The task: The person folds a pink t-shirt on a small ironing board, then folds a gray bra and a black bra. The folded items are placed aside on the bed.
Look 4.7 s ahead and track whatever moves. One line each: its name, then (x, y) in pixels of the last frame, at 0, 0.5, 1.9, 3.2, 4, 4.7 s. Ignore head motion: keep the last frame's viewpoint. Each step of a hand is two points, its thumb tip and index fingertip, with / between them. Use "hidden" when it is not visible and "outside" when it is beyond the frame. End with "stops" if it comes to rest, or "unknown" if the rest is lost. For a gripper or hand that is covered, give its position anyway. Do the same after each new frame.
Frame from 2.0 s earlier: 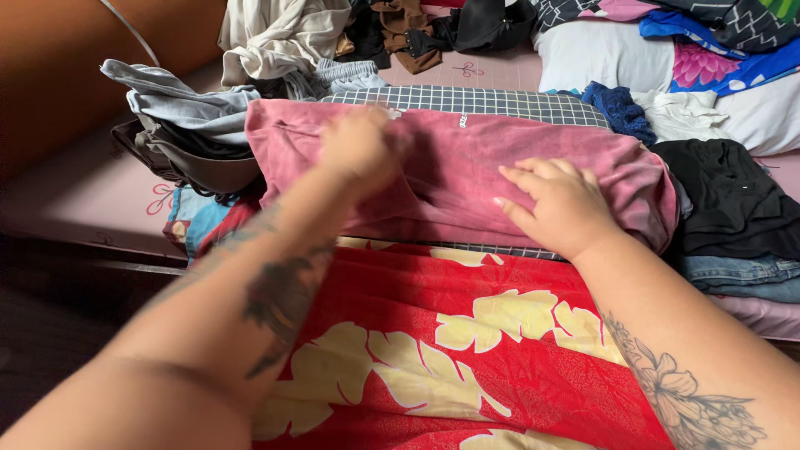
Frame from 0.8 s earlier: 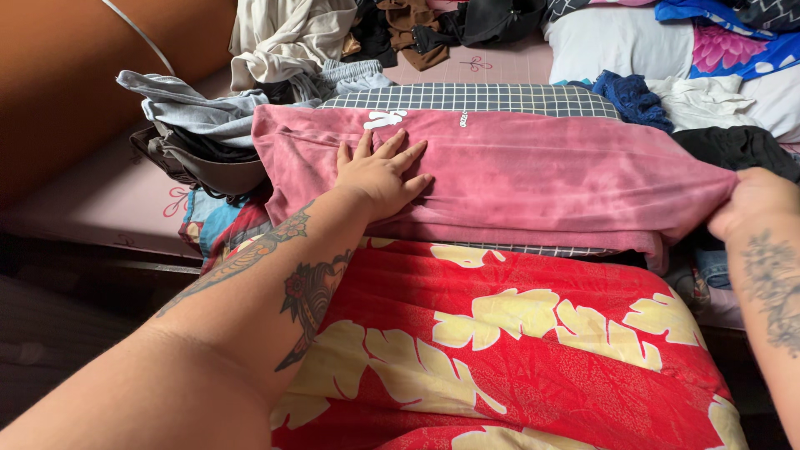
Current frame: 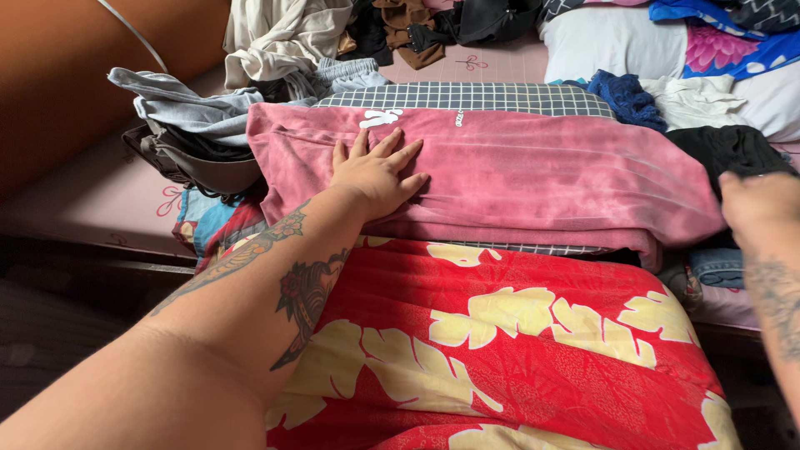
pink tie-dye t-shirt: (476, 178) (474, 178) (465, 164) (458, 168) (471, 160) (473, 163)
right hand: (724, 177)/(731, 196) (483, 205)/(493, 160) (378, 165)/(371, 157) (467, 172)/(484, 135) (461, 210)/(459, 187) (686, 113)/(662, 116)

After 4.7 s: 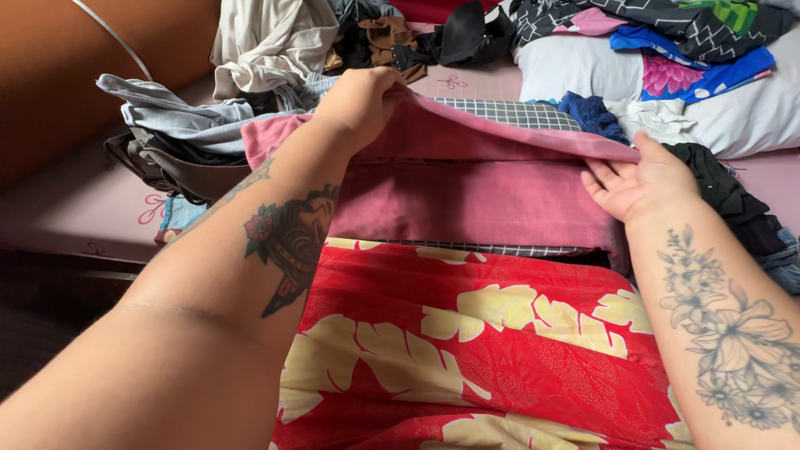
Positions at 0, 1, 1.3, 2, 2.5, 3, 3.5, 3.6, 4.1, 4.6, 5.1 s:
pink tie-dye t-shirt: (456, 175) (454, 182) (457, 181) (446, 168) (445, 171) (458, 171) (455, 163) stops
left hand: (399, 97)/(405, 85) (348, 179)/(304, 148) (305, 185)/(292, 201) (315, 73)/(315, 77) (328, 140)/(295, 136) (309, 97)/(297, 92) (314, 99)/(288, 84) (312, 116)/(281, 98) (273, 183)/(275, 192) (248, 156)/(238, 159) (291, 125)/(281, 131)
right hand: (641, 134)/(622, 137) (653, 231)/(646, 227) (683, 194)/(734, 177) (608, 87)/(603, 85) (600, 196)/(592, 181) (673, 170)/(672, 167) (639, 151)/(658, 141) (629, 164)/(659, 156) (607, 229)/(609, 244) (667, 214)/(662, 217) (636, 176)/(646, 168)

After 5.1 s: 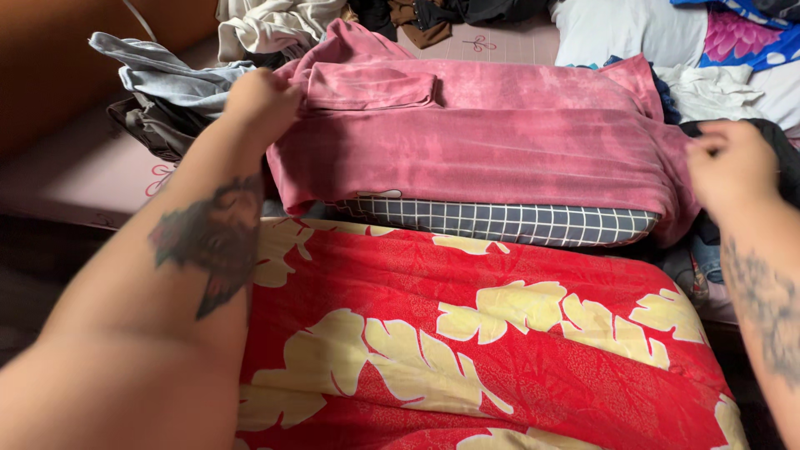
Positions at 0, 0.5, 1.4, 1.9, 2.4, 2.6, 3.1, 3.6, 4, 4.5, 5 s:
pink tie-dye t-shirt: (478, 135) (485, 136) (468, 148) (475, 139) (480, 143) (484, 144) (478, 143) (483, 141) (480, 137) (479, 144) (482, 169)
left hand: (295, 93)/(285, 100) (312, 69)/(302, 66) (435, 177)/(410, 127) (301, 139)/(247, 157) (257, 163)/(237, 172) (239, 159)/(224, 153) (324, 136)/(316, 115) (410, 174)/(395, 137) (460, 182)/(450, 141) (360, 153)/(332, 118) (407, 177)/(383, 132)
right hand: (696, 152)/(709, 142) (681, 131)/(676, 125) (510, 183)/(536, 141) (675, 207)/(661, 213) (771, 243)/(743, 229) outside/(734, 216) (694, 179)/(726, 164) (572, 181)/(607, 149) (508, 182)/(541, 140) (553, 180)/(602, 143) (536, 204)/(573, 160)

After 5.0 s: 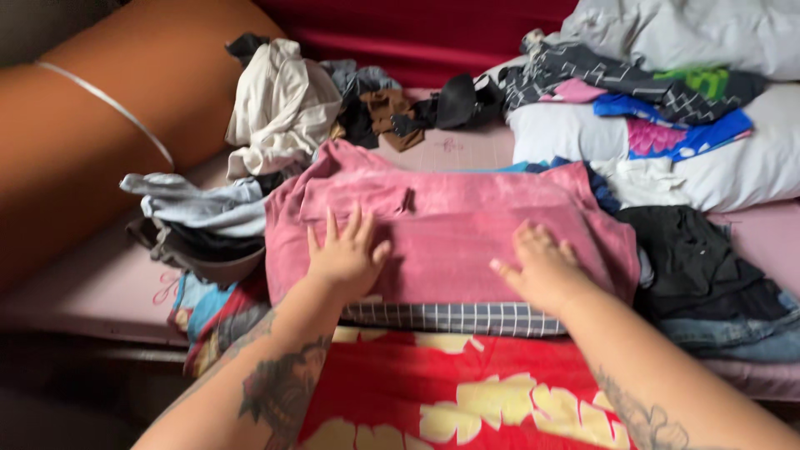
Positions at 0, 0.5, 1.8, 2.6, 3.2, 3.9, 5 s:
pink tie-dye t-shirt: (448, 235) (445, 246) (450, 258) (439, 240) (441, 245) (441, 238) (446, 231)
left hand: (383, 246)/(362, 208) (343, 186)/(332, 173) (298, 131)/(296, 136) (247, 189)/(257, 186) (279, 235)/(273, 250) (281, 228)/(276, 240) (280, 212)/(265, 215)
right hand: (497, 263)/(524, 223) (524, 220)/(537, 198) (600, 159)/(601, 161) (681, 204)/(674, 208) (623, 262)/(626, 261) (478, 237)/(478, 222) (403, 224)/(402, 208)

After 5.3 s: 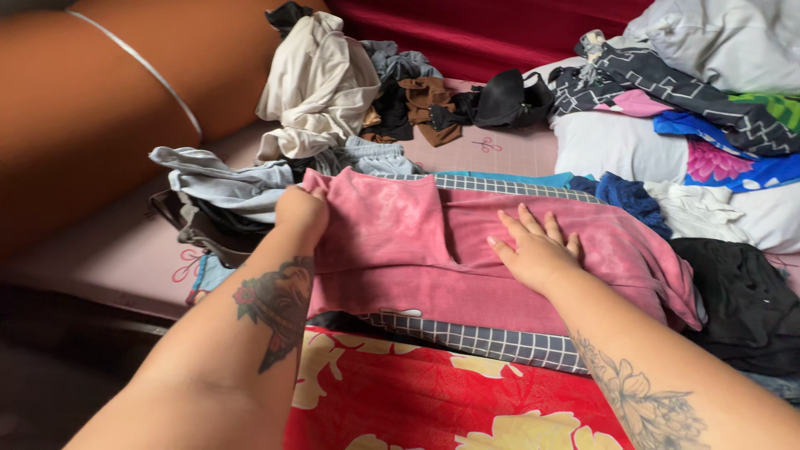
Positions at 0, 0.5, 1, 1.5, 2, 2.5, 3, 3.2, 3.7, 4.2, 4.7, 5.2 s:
left hand: (322, 188)/(307, 194) (302, 180)/(285, 180) (400, 270)/(421, 230) (400, 269)/(424, 247) (406, 267)/(427, 246) (327, 224)/(305, 222) (329, 216)/(328, 230) (326, 213)/(329, 228) (325, 233)/(325, 249) (316, 249)/(311, 248) (386, 259)/(380, 220) (400, 246)/(388, 207)
right hand: (492, 242)/(505, 211) (552, 240)/(583, 211) (619, 290)/(595, 262) (664, 304)/(669, 310) (706, 327)/(722, 325) (493, 235)/(490, 218) (413, 227)/(429, 214) (414, 222)/(425, 226) (431, 239)/(440, 258) (438, 236)/(455, 232) (402, 268)/(414, 226) (409, 267)/(414, 227)

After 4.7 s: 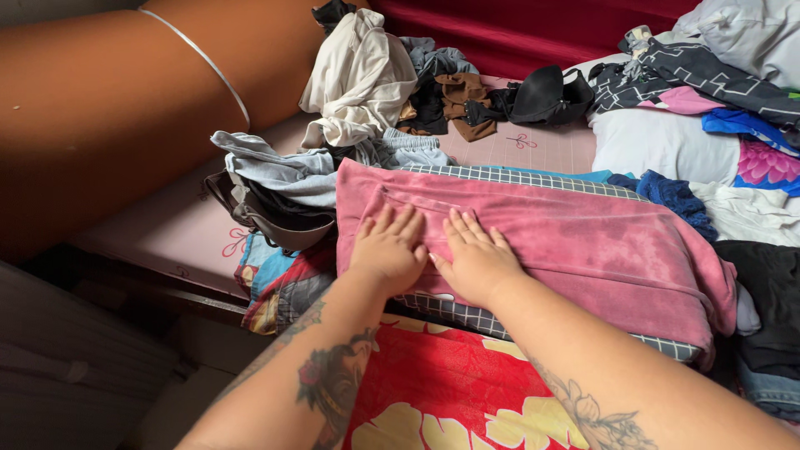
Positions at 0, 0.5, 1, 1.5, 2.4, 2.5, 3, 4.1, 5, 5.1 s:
pink tie-dye t-shirt: (525, 247) (518, 245) (521, 246) (512, 250) (513, 253) (513, 249) (508, 250) (496, 251) (522, 255) (523, 254)
left hand: (420, 247)/(414, 211) (433, 236)/(423, 199) (404, 206)/(390, 178) (465, 250)/(449, 203) (468, 253)/(450, 202) (459, 250)/(438, 197) (426, 229)/(380, 174) (463, 319)/(462, 235) (424, 284)/(465, 250) (427, 283)/(466, 251)
right hand: (436, 256)/(448, 217) (442, 256)/(447, 218) (448, 260)/(460, 216) (511, 238)/(525, 211) (549, 220)/(567, 196) (558, 221)/(580, 198) (557, 222)/(582, 198) (701, 289)/(712, 309) (743, 304)/(732, 304) (751, 302)/(738, 300)

